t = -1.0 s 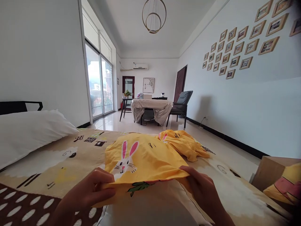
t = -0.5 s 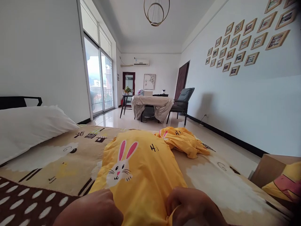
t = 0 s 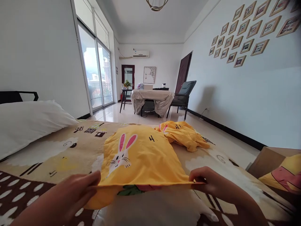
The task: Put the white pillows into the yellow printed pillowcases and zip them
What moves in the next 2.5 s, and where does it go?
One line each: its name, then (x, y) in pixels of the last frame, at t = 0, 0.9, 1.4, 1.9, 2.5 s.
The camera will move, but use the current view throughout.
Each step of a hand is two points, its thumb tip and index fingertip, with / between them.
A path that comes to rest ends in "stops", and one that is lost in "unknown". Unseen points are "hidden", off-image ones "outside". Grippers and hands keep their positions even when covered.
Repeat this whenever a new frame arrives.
yellow printed pillowcase: (140, 162) (140, 139) stops
white pillow: (148, 210) (148, 210) (150, 184) outside hidden
left hand: (97, 189)/(93, 195) (111, 126)/(113, 125) unknown
right hand: (191, 186)/(191, 187) (173, 132)/(173, 129) (195, 205)/(182, 184) (202, 189)/(196, 187) (170, 138)/(165, 141)

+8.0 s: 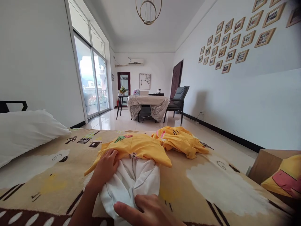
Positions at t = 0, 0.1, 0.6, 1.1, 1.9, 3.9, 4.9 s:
yellow printed pillowcase: (133, 147) (134, 148) (139, 161) (136, 160) (138, 158) (141, 157) (134, 152)
white pillow: (133, 185) (134, 186) (137, 207) (138, 208) (141, 201) (151, 202) (153, 174)
left hand: (118, 159)/(120, 155) (119, 161)/(120, 154) (132, 180)/(131, 186) (136, 170)/(135, 180) (135, 171)/(139, 168) (143, 182)/(147, 166) (133, 170)/(138, 164)
right hand: outside/(115, 203) outside/(119, 206) (152, 187)/(145, 185) (143, 180)/(137, 180) (147, 178)/(137, 173) (160, 174)/(150, 171) (128, 190)/(129, 171)

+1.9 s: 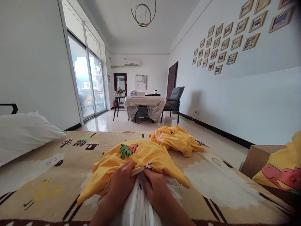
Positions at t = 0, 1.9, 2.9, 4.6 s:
yellow printed pillowcase: (136, 158) (139, 157) (132, 152) (122, 155)
white pillow: (140, 201) (149, 202) (151, 174) (130, 201)
left hand: (133, 172)/(137, 169) (141, 182)/(145, 166) (131, 171)/(136, 164) (85, 173)/(90, 168)
right hand: (145, 178)/(136, 174) (158, 173)/(148, 171) (126, 191)/(127, 172) (131, 198)/(142, 165)

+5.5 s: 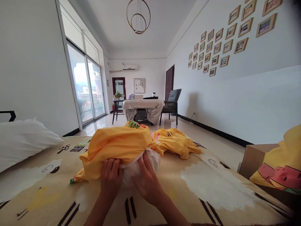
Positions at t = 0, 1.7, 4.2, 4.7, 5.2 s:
yellow printed pillowcase: (120, 144) (180, 157) (155, 154) (148, 157) (141, 161)
white pillow: (134, 169) (166, 195) (157, 178) (160, 181) (163, 185)
left hand: (119, 164)/(121, 162) (138, 198)/(145, 203) (125, 166)/(126, 165) unknown
right hand: (136, 177)/(138, 156) (155, 175)/(147, 171) (144, 198)/(136, 182) unknown

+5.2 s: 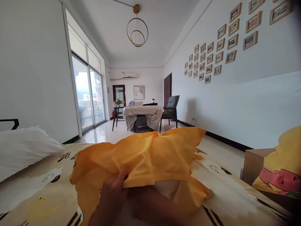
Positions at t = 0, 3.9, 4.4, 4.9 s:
yellow printed pillowcase: (143, 166) (138, 70) (152, 111) (191, 142)
white pillow: (166, 190) (120, 142) (153, 171) (186, 211)
left hand: (124, 181)/(128, 181) (43, 81)/(40, 75) (59, 118)/(54, 120) (86, 115)/(85, 112)
right hand: (137, 209)/(130, 197) (236, 75)/(242, 77) unknown

